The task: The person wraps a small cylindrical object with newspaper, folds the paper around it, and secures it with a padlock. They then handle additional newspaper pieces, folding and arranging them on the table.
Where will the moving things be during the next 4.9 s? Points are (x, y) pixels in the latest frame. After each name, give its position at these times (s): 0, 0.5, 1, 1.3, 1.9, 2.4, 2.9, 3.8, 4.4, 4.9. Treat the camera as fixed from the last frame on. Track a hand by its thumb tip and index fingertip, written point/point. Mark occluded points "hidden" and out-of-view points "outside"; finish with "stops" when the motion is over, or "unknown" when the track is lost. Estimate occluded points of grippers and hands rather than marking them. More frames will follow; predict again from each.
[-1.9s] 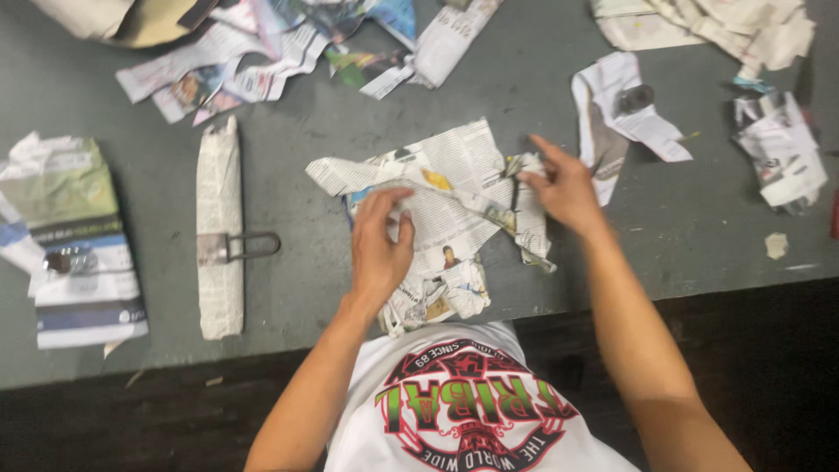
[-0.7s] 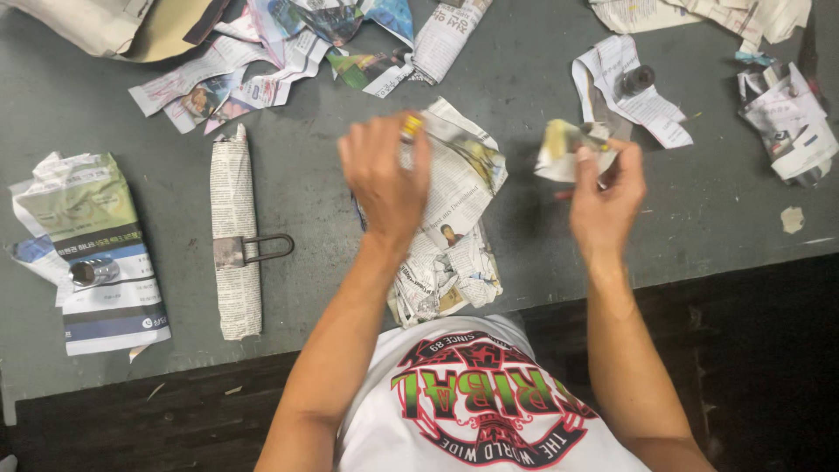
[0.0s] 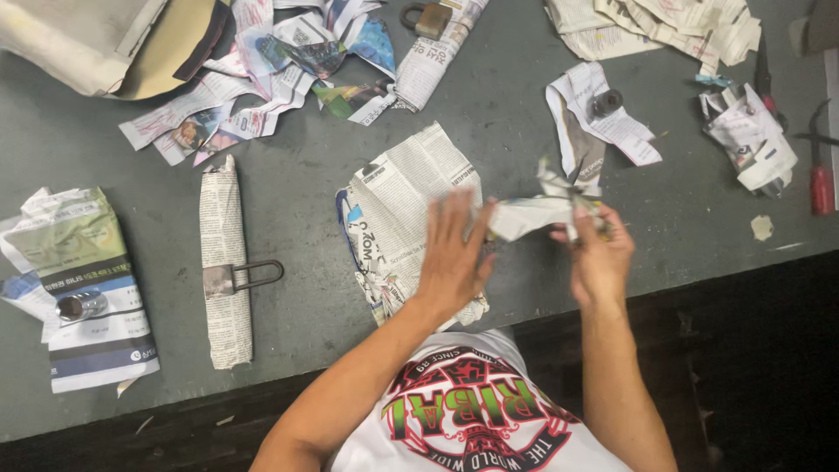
large newspaper sheet with bold headline: (413, 197) (411, 188) (257, 204) (311, 229) (374, 259) (421, 255) (438, 278) (425, 220) (428, 211) (367, 265)
long newspaper strip with yellow patches: (544, 210) (534, 260) (478, 264) (522, 242) (457, 270) (482, 300) (502, 316) (514, 272) (504, 264) (509, 267)
short plain newspaper strip: (570, 203) (522, 250) (467, 265) (507, 239) hidden hidden hidden hidden hidden hidden
left hand: (488, 259)/(487, 205) (434, 215)/(433, 185) (229, 252)/(235, 227) (324, 266)/(308, 255) (350, 274)/(312, 239) (409, 299)/(398, 251) (410, 308)/(406, 237) (393, 269)/(363, 260) (360, 261)/(355, 240) (282, 224)/(274, 220)
right hand: (578, 213)/(582, 207) (533, 250)/(533, 230) (477, 257)/(468, 253) (523, 232)/(518, 218) (430, 266)/(418, 249) (443, 301)/(432, 283) (466, 309)/(448, 277) (488, 248)/(487, 235) (503, 244)/(499, 237) (498, 262)/(492, 242)

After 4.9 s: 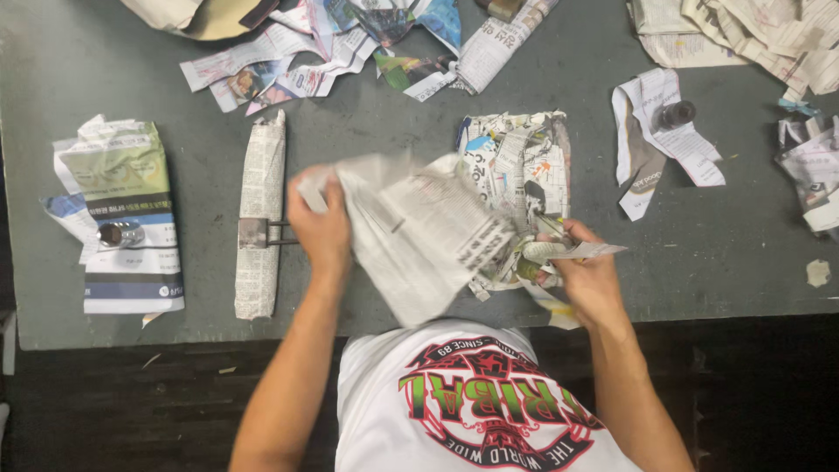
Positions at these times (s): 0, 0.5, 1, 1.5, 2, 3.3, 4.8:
large newspaper sheet with bold headline: (413, 233) (392, 203) (390, 181) (379, 173) (381, 197) (378, 194) (388, 204)
long newspaper strip with yellow patches: (551, 260) (439, 230) (441, 238) (472, 247) (517, 226) (539, 187) (539, 187)
left hand: (333, 179)/(324, 173) (367, 135)/(360, 118) (341, 128)/(327, 130) (335, 118)/(332, 92) (412, 135)/(434, 80) (382, 270)/(361, 245) (438, 287)/(423, 229)
right hand: (543, 253)/(540, 231) (437, 230)/(435, 170) (443, 235)/(470, 165) (480, 244)/(492, 184) (535, 224)/(534, 156) (407, 174)/(411, 127) (472, 237)/(479, 197)

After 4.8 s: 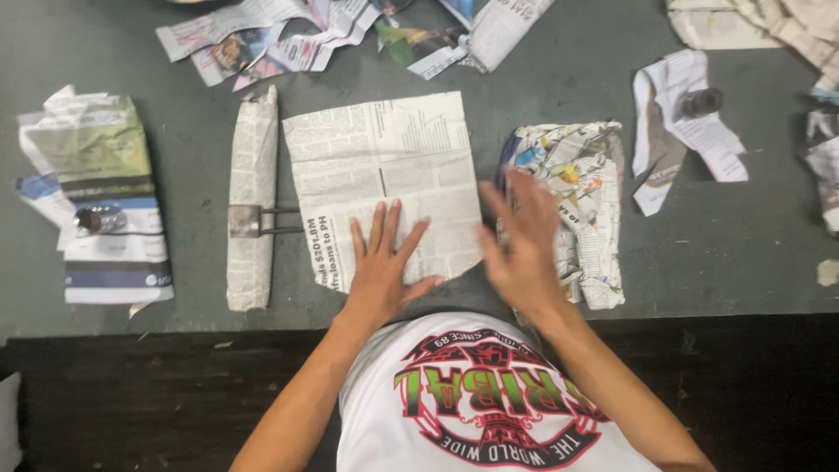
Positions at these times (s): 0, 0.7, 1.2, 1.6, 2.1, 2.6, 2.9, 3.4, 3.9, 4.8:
long newspaper strip with yellow patches: (561, 177) (562, 184) (567, 180) (492, 180) (487, 138) (504, 142) (504, 142) (504, 142) (504, 142) (516, 158)
short plain newspaper strip: hidden hidden hidden hidden hidden (598, 214) (603, 220) (595, 237) (540, 197) (534, 217)
left hand: (439, 280)/(424, 219) (493, 260)/(490, 237) (505, 203)/(498, 197) (356, 159)/(356, 155) (395, 116)/(391, 97) (546, 195)/(529, 156) (544, 238)/(544, 218) (546, 264)/(554, 245) (444, 173)/(442, 164) (506, 123)/(506, 106)
right hand: (478, 232)/(488, 190) (585, 234)/(604, 203) (602, 235)/(611, 208) (604, 232)/(609, 189) (511, 257)/(517, 211) (562, 187)/(568, 179) (576, 187)/(598, 170) (578, 183)/(611, 163) (578, 210)/(608, 181) (502, 271)/(497, 289)

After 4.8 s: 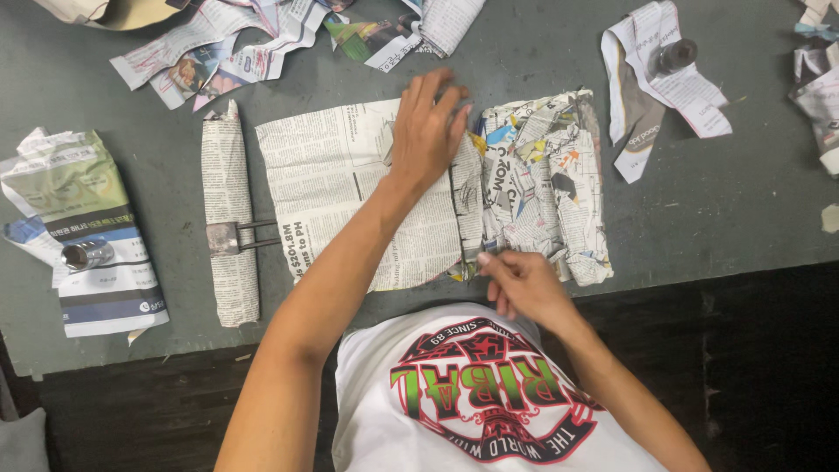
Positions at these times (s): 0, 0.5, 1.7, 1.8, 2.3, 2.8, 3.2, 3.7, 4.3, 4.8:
tapered newspaper strip with red pen lines: (527, 203) (523, 219) (565, 173) (568, 173) (592, 176) (600, 173) (616, 165) (600, 186) (605, 188) (542, 171)
left hand: (465, 110)/(462, 94) (468, 175)/(471, 144) (554, 211)/(553, 201) (545, 218)/(539, 202) (534, 215)/(543, 186) (531, 208)/(530, 201) (535, 200)/(546, 181) (510, 226)/(519, 182) (465, 245)/(469, 234) (403, 204)/(401, 182)
right hand: (486, 260)/(485, 279) (524, 187)/(535, 168) (581, 153)/(601, 121) (591, 143)/(615, 110) (677, 106)/(743, 66) (715, 102)/(782, 71) (733, 95)/(786, 73) (756, 96)/(806, 69) (774, 109)/(817, 78) (731, 133)/(768, 108)

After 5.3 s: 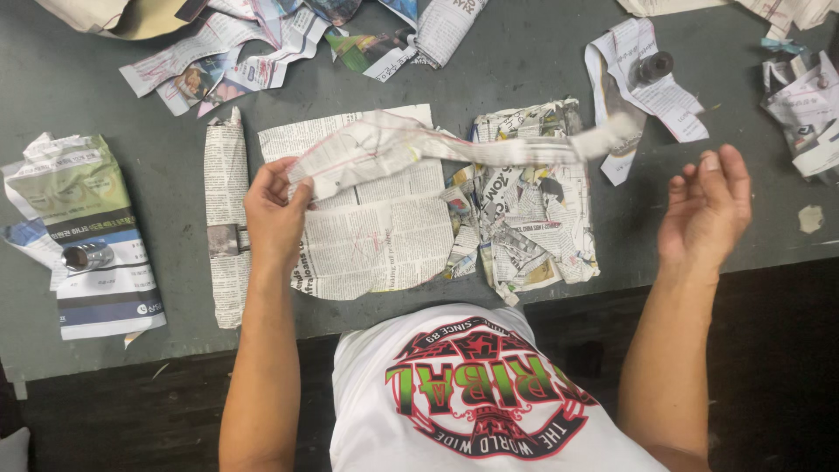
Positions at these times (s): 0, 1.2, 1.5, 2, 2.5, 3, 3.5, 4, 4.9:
long newspaper strip with yellow patches: (459, 177) (459, 177) (459, 177) (459, 177) (459, 177) (459, 177) (395, 131) (403, 117) (408, 109)
tapered newspaper strip with red pen lines: (426, 142) (433, 206) (443, 194) (519, 166) (484, 166) (467, 191) (471, 196) stops
left hand: (309, 182)/(300, 161) (378, 193)/(376, 164) (361, 179)/(348, 152) (372, 204)/(369, 188) (394, 243)/(370, 210) (403, 234)/(392, 212) (423, 192)/(420, 156) (420, 140)/(417, 133) (418, 131)/(411, 126)
right hand: (709, 159)/(727, 147) (481, 246)/(483, 215) (505, 219)/(502, 190) (545, 185)/(556, 160) (493, 186)/(514, 128) (477, 224)/(474, 192) (478, 237)/(482, 197) (475, 240)/(479, 200) (487, 260)/(491, 218)

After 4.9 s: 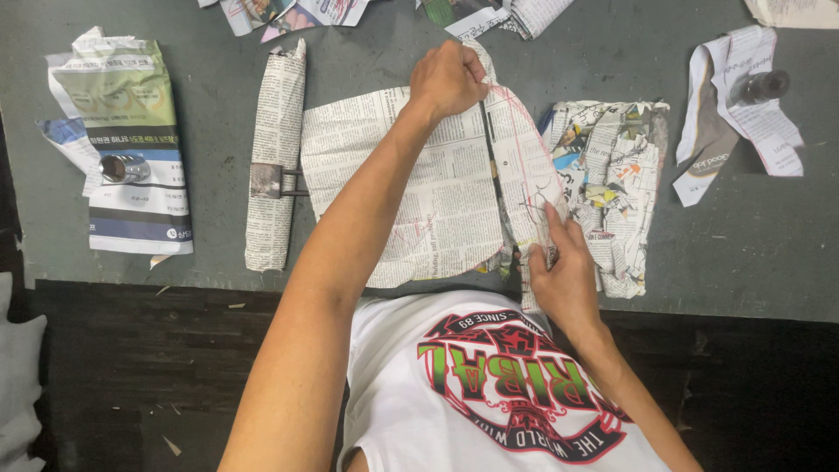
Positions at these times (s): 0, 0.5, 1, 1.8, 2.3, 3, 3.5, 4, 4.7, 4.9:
long newspaper strip with yellow patches: (482, 63) (483, 72) (507, 108) (530, 117) stops
tapered newspaper strip with red pen lines: (527, 177) (524, 185) (536, 199) stops
left hand: (484, 89)/(478, 83) (475, 91)/(478, 89) (504, 144)/(485, 100) (502, 119)/(476, 88) stops
right hand: (534, 247)/(548, 203) (536, 263)/(550, 221) (541, 267)/(556, 225) (535, 274)/(550, 232) (534, 273)/(548, 232) (534, 274)/(547, 232) (534, 272)/(546, 231) (539, 278)/(552, 235) (531, 281)/(546, 237) (532, 288)/(543, 240)

